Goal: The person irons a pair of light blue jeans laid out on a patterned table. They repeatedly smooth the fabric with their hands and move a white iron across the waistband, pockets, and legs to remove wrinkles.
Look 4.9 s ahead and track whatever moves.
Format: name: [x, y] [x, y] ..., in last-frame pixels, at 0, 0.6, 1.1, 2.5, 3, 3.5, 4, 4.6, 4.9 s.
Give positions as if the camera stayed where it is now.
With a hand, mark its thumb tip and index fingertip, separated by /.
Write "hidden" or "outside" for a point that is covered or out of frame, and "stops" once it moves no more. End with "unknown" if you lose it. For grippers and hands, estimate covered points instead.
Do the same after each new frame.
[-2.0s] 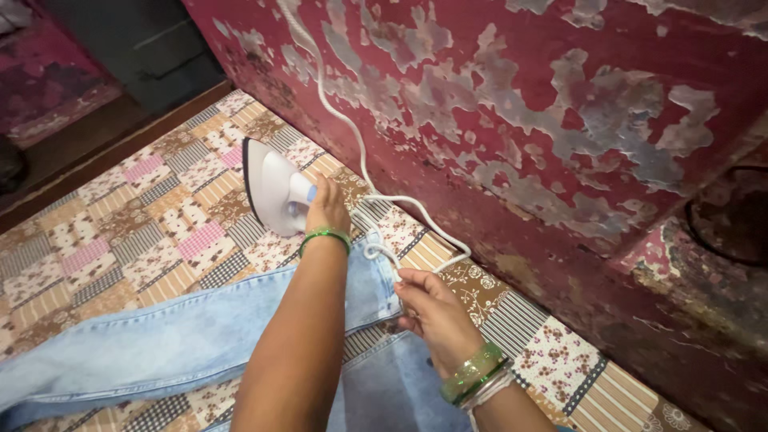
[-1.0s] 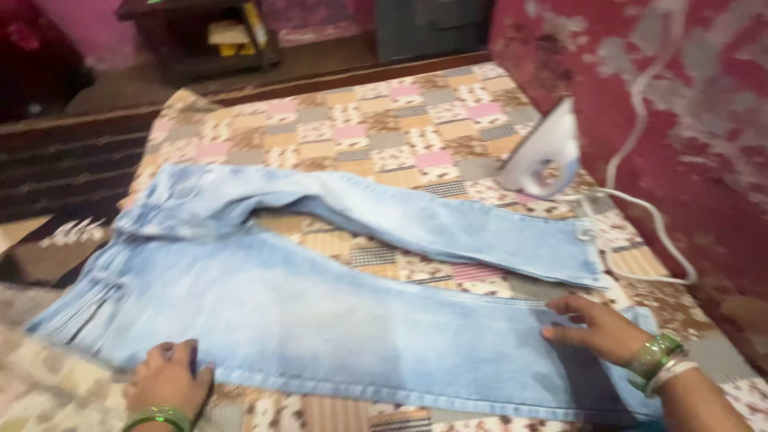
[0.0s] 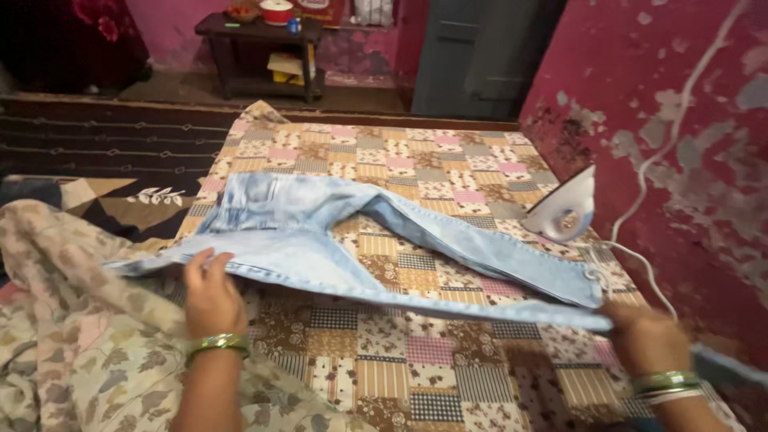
white and blue iron: [566, 210] [566, 210] [566, 210] [566, 210] [566, 210] [566, 210] [566, 210] [566, 210] [566, 181]
light blue jeans: [318, 252] [307, 324] [331, 264] [378, 287] [372, 296] [392, 298] [360, 319] stops
left hand: [223, 276]/[229, 259] [203, 348]/[193, 351] [371, 289]/[366, 278] [336, 295]/[346, 292] [339, 279]/[327, 263] [380, 295]/[355, 263] [507, 338]/[493, 298] [577, 229]/[581, 220] [595, 213]/[593, 203]
right hand: [611, 323]/[594, 311] [651, 392]/[620, 328] [574, 270]/[576, 268] [686, 329]/[687, 328] [686, 329]/[703, 323] [619, 286]/[650, 259] [535, 320]/[530, 281] [567, 289]/[567, 277] [567, 286]/[571, 272]

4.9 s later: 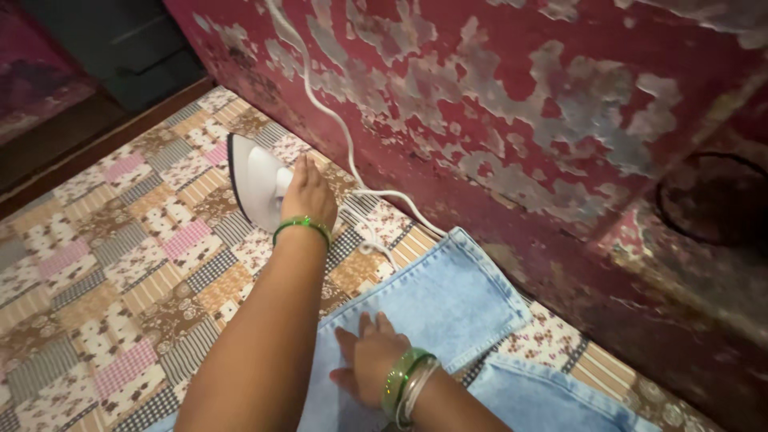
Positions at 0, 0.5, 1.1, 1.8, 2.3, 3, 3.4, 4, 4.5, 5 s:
white and blue iron: [264, 184] [225, 272] outside outside outside outside outside outside outside outside
light blue jeans: [330, 384] [330, 384] [330, 384] [330, 384] [330, 384] [330, 384] outside outside outside outside
left hand: [328, 201]/[320, 184] [198, 261]/[185, 262] outside outside outside outside outside outside outside outside
right hand: [336, 380]/[342, 328] [339, 399]/[348, 361] [370, 377]/[366, 331] [351, 421]/[354, 336] outside/[246, 418] outside outside outside outside outside

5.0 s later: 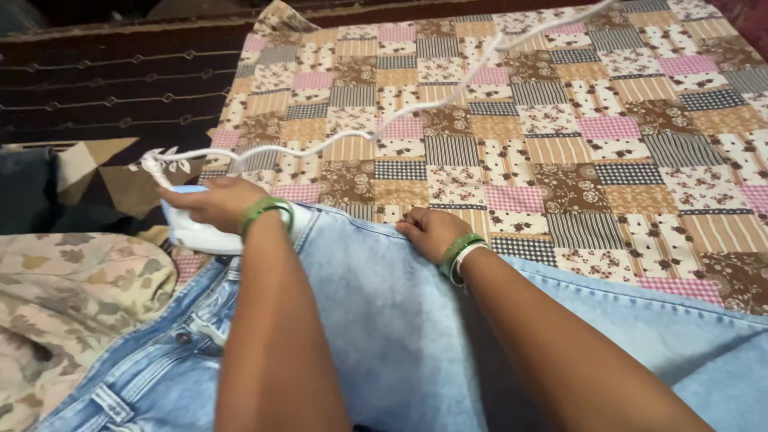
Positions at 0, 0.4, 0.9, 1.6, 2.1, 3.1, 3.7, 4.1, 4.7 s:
white and blue iron: [218, 223] [223, 202] [263, 213] [243, 194] [233, 213] [225, 221] [252, 208] [249, 207] [226, 211]
light blue jeans: [378, 342] [377, 342] [370, 340] [373, 341] [369, 338] [373, 352] [363, 352] [368, 350] [378, 341]
left hand: [210, 185]/[154, 191] [205, 160]/[146, 162] [248, 187]/[188, 170] [226, 154]/[172, 125] [226, 189]/[165, 191] [218, 185]/[163, 191] [235, 175]/[205, 146] [231, 165]/[198, 143] [218, 175]/[170, 182]
right hand: [398, 227]/[406, 231] [395, 230]/[410, 233] [395, 245]/[408, 230] [399, 241]/[410, 233] [397, 243]/[417, 244] stops

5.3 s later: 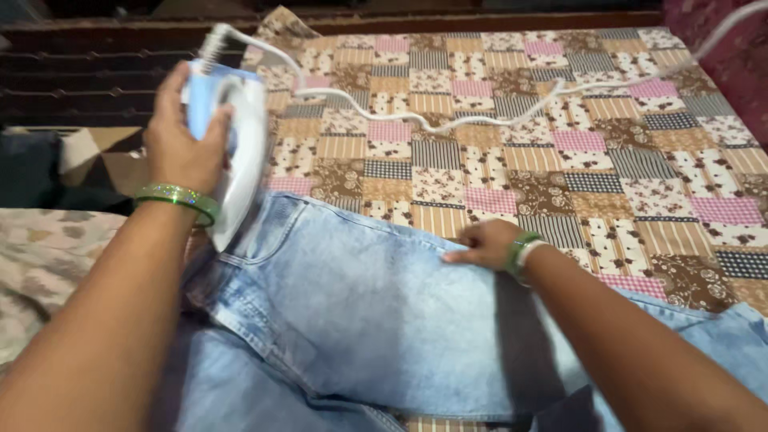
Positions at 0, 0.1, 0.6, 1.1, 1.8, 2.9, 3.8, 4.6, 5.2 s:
white and blue iron: [228, 144] [249, 161] [349, 363] [335, 387] [293, 359] [343, 386] [233, 328] [308, 369] [234, 327]
light blue jeans: [378, 336] [378, 336] [378, 336] [378, 336] [384, 366] [334, 414] stops
left hand: [235, 119]/[195, 71] [262, 138]/[234, 82] [374, 330]/[407, 304] [240, 342]/[236, 299] [156, 328]/[157, 318] [154, 403]/[166, 369] [128, 394]/[160, 338] [154, 327]/[158, 310] [165, 312]/[172, 302]
right hand: [446, 262]/[468, 245] [489, 279]/[507, 249] [672, 332]/[690, 309] [415, 360]/[422, 314] [270, 355]/[323, 314] [319, 391]/[366, 338] [201, 323]/[242, 289] [280, 365]/[328, 320] [203, 325]/[257, 287]

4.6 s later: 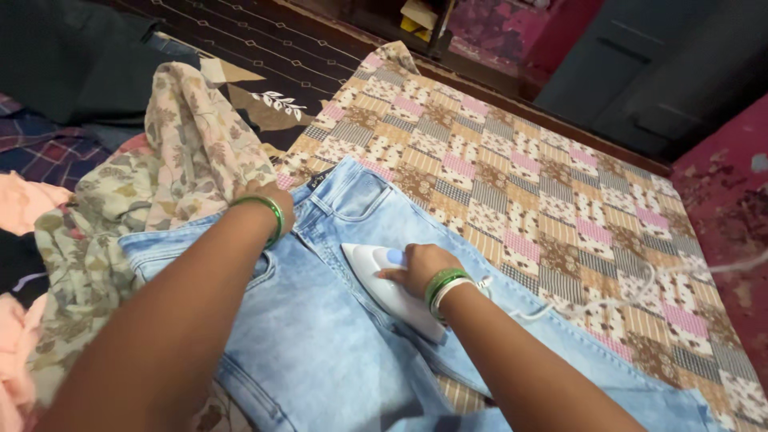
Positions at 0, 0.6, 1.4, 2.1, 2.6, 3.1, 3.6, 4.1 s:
white and blue iron: [394, 286] [347, 239] [342, 244] [444, 325] [406, 298] [350, 259] [439, 334] [379, 271]
left hand: [284, 217]/[281, 208] [282, 212]/[280, 209] [275, 212]/[271, 203] [269, 211]/[264, 205] [275, 215]/[270, 210] [272, 213]/[268, 208] [271, 211]/[265, 200] [277, 205]/[271, 200]
right hand: [375, 275]/[408, 263] [327, 229]/[362, 221] [325, 240]/[357, 226] [436, 328]/[463, 307] [392, 295]/[425, 281] [334, 251]/[367, 243] [421, 325]/[456, 315] [364, 265]/[396, 254]

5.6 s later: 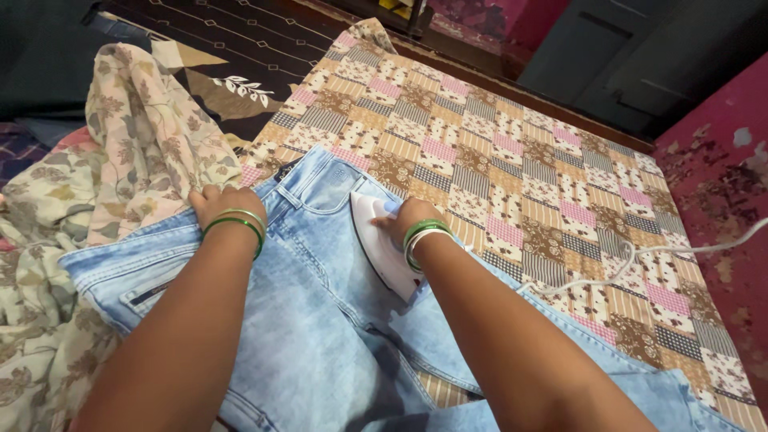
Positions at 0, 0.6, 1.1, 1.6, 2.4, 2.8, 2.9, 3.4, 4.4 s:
white and blue iron: [386, 242] [402, 252] [399, 226] [397, 266] [405, 230] [443, 274] [456, 286] [487, 320] [451, 267]
left hand: [245, 210]/[240, 203] [241, 214]/[238, 204] [246, 214]/[242, 207] [240, 213]/[237, 205] [243, 210]/[239, 204] [245, 208]/[241, 202] [246, 208]/[242, 204] [252, 198]/[248, 187] [339, 266]/[344, 221]
right hand: [370, 222]/[405, 221] [389, 233]/[424, 233] [385, 206]/[418, 205] [384, 264]/[413, 245] [394, 209]/[421, 206] [432, 248]/[462, 255] [445, 262]/[476, 266] [472, 306]/[509, 304] [441, 267]/[470, 251]

